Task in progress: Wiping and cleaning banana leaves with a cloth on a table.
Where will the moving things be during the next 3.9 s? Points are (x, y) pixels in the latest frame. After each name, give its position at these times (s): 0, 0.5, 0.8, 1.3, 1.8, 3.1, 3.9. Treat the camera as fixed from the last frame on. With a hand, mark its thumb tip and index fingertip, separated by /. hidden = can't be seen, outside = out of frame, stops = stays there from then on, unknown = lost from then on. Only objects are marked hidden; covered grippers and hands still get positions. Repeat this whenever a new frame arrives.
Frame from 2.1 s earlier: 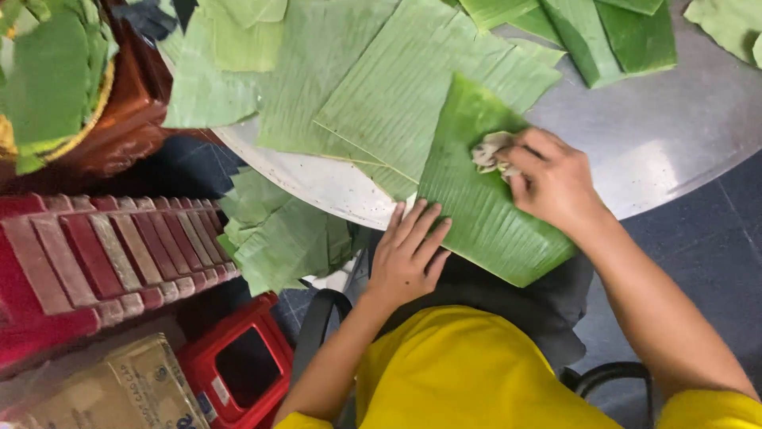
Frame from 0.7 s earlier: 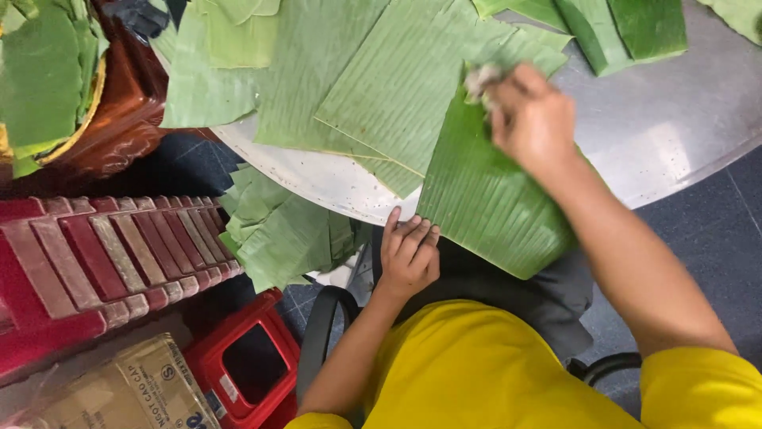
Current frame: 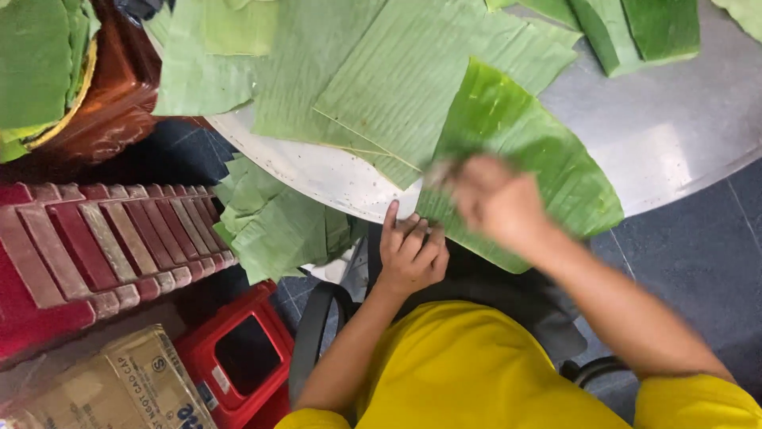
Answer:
crumpled beige cloth: (442, 174) (491, 98) (457, 218) (445, 177) (687, 84) (448, 166) (497, 202)
fan-shaped banana leaf piece: (514, 167) (506, 179) (515, 159) (525, 170) (574, 205) (492, 86) (485, 93)
left hand: (437, 235)/(443, 226) (440, 237)/(439, 225) (423, 237)/(430, 227) (451, 240)/(452, 225) (512, 233)/(524, 213) (472, 198)/(432, 107) (473, 210)/(447, 121)
right hand: (455, 189)/(457, 193) (445, 201)/(439, 196) (472, 235)/(463, 235) (460, 194)/(450, 186) (714, 76)/(716, 66) (462, 157)/(449, 154) (514, 205)/(490, 200)

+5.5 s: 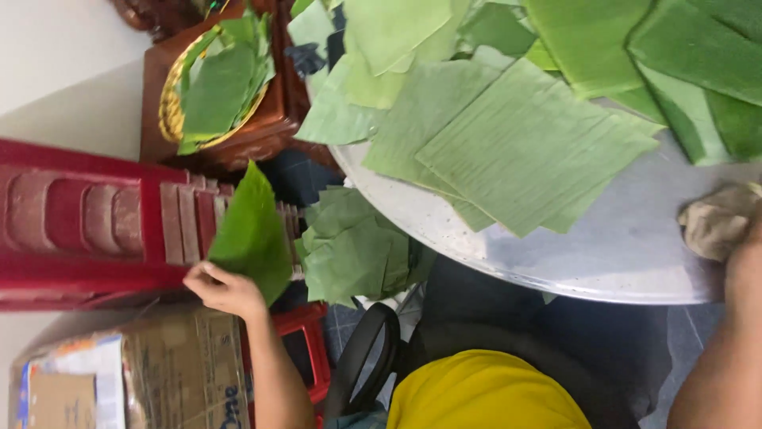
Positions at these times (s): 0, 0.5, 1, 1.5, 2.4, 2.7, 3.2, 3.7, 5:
crumpled beige cloth: (718, 222) (722, 211) (722, 190) (516, 247) (586, 198) (588, 200) (633, 143) (608, 143) (506, 128)
fan-shaped banana leaf piece: (252, 236) (342, 225) (351, 215) stops
rectangular banana leaf piece: (527, 145) (527, 145) (529, 146) (563, 178) (539, 184) (557, 182) (556, 186) (557, 184) (573, 188)
left hand: (206, 267)/(209, 267) (331, 242)/(329, 232) (537, 235)/(534, 230) (530, 275)/(504, 193) (542, 283)/(504, 196) (527, 263)/(497, 200) (524, 266)/(486, 190) (531, 263)/(479, 188) (497, 234)/(499, 227)
right hand: outside/(755, 200) (749, 217)/(754, 188) (734, 212)/(736, 180) (532, 255)/(526, 249) (583, 221)/(581, 218) (604, 208)/(600, 194) (616, 180)/(616, 169) (615, 160)/(626, 159) (516, 146)/(503, 137)

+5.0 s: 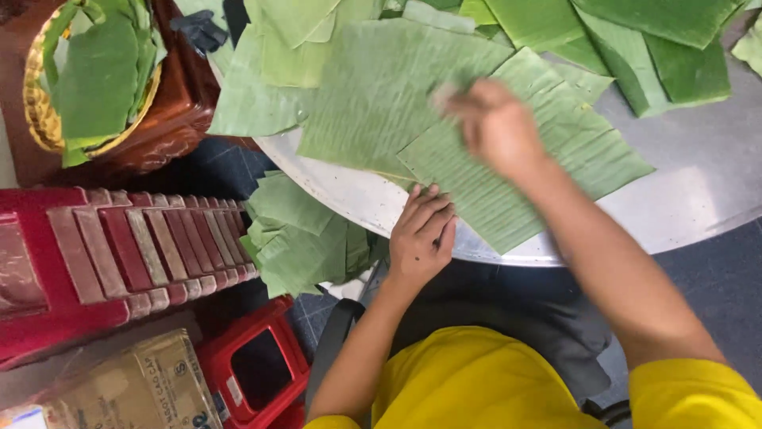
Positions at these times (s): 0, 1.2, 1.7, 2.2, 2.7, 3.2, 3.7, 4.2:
crumpled beige cloth: (446, 98) (431, 164) (493, 227) (710, 171) (735, 164) (502, 179) (496, 173) (442, 202)
rectangular banana leaf piece: (522, 153) (527, 148) (529, 147) (547, 197) (514, 136) (497, 142) (497, 140) (497, 123)
left hand: (454, 217)/(455, 209) (426, 204)/(413, 165) (426, 206)/(412, 159) (528, 298)/(531, 285) (422, 173)/(395, 154) (490, 265)/(498, 251) (482, 263)/(492, 250) (466, 249)/(470, 237)
right hand: (460, 117)/(445, 108) (439, 181)/(433, 180) (499, 243)/(480, 240) (753, 168)/(749, 141) outside (514, 203)/(520, 217) (511, 199)/(520, 213) (458, 219)/(455, 222)

